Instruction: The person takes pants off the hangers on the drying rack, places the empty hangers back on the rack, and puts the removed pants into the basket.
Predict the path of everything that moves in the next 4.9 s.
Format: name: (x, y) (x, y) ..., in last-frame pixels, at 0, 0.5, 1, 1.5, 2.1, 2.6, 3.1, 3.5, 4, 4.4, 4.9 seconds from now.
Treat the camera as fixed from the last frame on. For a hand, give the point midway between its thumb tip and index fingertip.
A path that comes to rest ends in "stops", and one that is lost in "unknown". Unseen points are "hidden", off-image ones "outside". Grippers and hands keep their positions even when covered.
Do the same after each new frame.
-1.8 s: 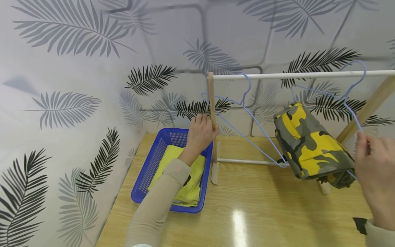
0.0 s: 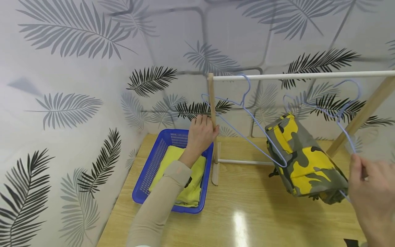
yellow and gray camouflage pants: (304, 158) (300, 163) (300, 167) (296, 171) (285, 173) (283, 173) (280, 172) (280, 172) (277, 172) stops
light blue wire hanger: (337, 120) (332, 128) (332, 132) (325, 136) (311, 139) (308, 140) (304, 140) stops
left hand: (213, 124) (214, 129) (222, 140) (238, 151) (251, 157) (255, 160) (258, 158) (259, 159) (261, 161) (259, 159) (259, 158)
right hand: (346, 155) (341, 164) (340, 168) (332, 173) (319, 175) (315, 175) (312, 175) (312, 175) (313, 175) (312, 178) (310, 178)

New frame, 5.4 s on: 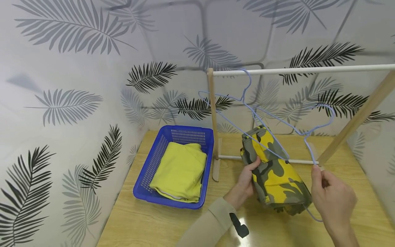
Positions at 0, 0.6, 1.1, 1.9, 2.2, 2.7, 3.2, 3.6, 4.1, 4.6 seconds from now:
yellow and gray camouflage pants: (275, 171) (274, 172) (273, 171) (271, 169) (271, 172) (267, 177) (262, 181) (259, 183) (259, 186) (244, 188)
light blue wire hanger: (304, 137) (299, 141) (298, 145) (298, 153) (301, 153) (305, 151) (309, 150) (309, 151) (305, 150) (314, 146)
left hand: (259, 155) (259, 156) (256, 156) (255, 155) (255, 157) (250, 161) (242, 166) (237, 169) (240, 171) (237, 168)
right hand: (308, 175) (305, 177) (305, 180) (305, 185) (309, 186) (311, 184) (313, 183) (313, 182) (307, 180) (313, 179)

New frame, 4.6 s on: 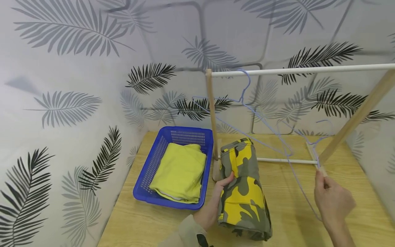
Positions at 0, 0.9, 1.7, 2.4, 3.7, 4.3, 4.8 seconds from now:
yellow and gray camouflage pants: (244, 189) (217, 180) (197, 174) (186, 169) (181, 152) (182, 155) (182, 158)
light blue wire hanger: (314, 146) (320, 145) (322, 146) stops
left hand: (236, 168) (213, 163) (196, 155) (185, 146) (182, 132) (186, 134) (184, 138)
right hand: (313, 179) (317, 179) (320, 180) (323, 182) stops

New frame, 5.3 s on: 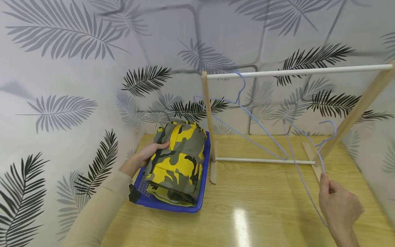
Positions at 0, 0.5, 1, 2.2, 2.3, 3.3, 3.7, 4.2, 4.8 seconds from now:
left hand: (174, 142) (168, 144) (166, 149) (174, 144) (175, 146) (187, 168) (187, 171) stops

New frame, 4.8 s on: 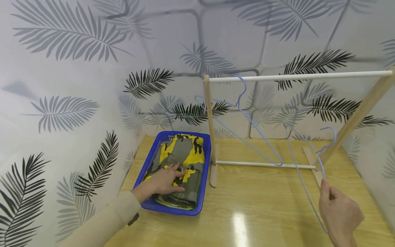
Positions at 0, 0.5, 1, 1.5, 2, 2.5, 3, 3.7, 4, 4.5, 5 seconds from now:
left hand: (188, 175) (188, 154) (191, 146) (197, 153) (199, 157) (198, 156) (190, 158) (186, 165) (187, 167) (187, 167) (189, 163)

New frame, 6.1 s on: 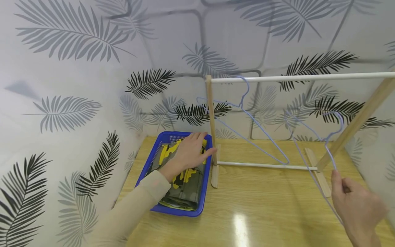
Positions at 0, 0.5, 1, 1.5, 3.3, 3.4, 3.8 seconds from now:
light blue wire hanger: (325, 142) (324, 139) (325, 135) (324, 127) hidden (312, 104) (306, 105)
right hand: (329, 177) (330, 173) (332, 168) (336, 163) unknown

